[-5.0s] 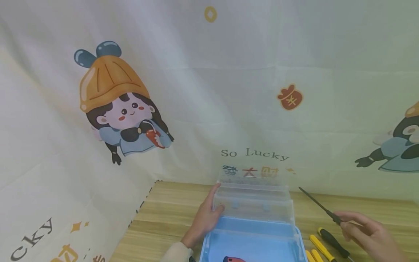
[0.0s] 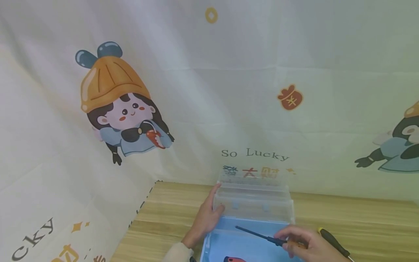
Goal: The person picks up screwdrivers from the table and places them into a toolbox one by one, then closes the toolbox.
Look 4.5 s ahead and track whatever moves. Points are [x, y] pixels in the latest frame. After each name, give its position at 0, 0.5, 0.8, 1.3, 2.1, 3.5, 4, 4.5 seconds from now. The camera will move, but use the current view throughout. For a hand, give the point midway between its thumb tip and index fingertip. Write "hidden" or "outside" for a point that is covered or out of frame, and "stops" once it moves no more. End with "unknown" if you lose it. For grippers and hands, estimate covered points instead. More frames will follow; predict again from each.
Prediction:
screwdriver with orange-black handle and dark shaft: [278, 242] [274, 247] [271, 251] [267, 258] [269, 261] hidden hidden hidden
right hand: [271, 233] [268, 238] [265, 240] [261, 246] [252, 252] [246, 258] stops

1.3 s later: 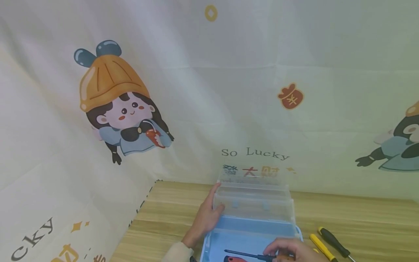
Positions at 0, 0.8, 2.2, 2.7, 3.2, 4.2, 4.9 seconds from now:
right hand: [261, 245] [252, 251] [246, 258] [246, 258] [245, 255] stops

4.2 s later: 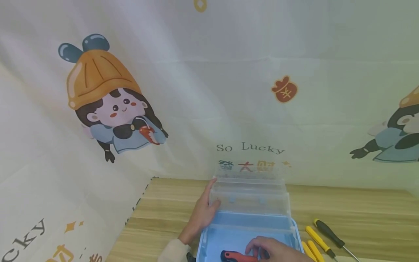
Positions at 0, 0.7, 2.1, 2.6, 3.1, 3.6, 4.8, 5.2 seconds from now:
right hand: [243, 248] [242, 248] [243, 247] [243, 244] [247, 244] [257, 234] [283, 218] [293, 212]

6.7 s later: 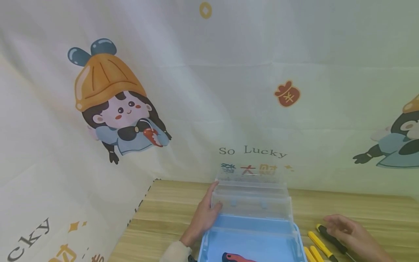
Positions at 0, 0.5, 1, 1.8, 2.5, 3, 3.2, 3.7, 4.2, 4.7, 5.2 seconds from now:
black screwdriver with yellow end cap: [334, 242] [334, 242] [332, 238] [332, 236] [331, 236] [333, 232] [334, 232] [336, 231] [336, 229] stops

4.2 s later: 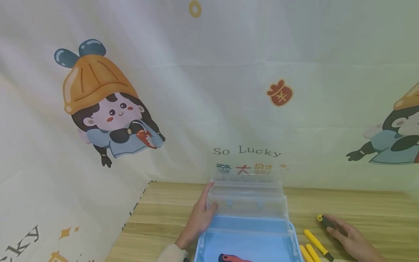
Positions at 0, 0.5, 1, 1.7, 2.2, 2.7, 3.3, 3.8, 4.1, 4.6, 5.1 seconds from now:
black screwdriver with yellow end cap: [331, 226] [333, 226] [333, 225] [333, 225] [333, 225] [333, 223] [332, 220] [330, 215] [330, 214] [328, 212] [326, 210]
right hand: [311, 214] [312, 213] [311, 212] [311, 211] [312, 212] [313, 211] [311, 206] [310, 202] [311, 202] [310, 199] [308, 197]

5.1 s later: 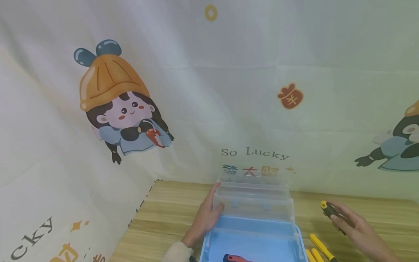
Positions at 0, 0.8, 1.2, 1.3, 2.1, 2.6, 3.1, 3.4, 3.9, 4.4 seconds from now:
black screwdriver with yellow end cap: [333, 214] [325, 212] [319, 212] [318, 212] [306, 214] [298, 215] [290, 217] [286, 219] [280, 222] [276, 225]
right hand: [314, 201] [307, 199] [301, 198] [300, 199] [287, 202] [280, 203] [273, 206] [268, 207] [263, 210] [259, 213]

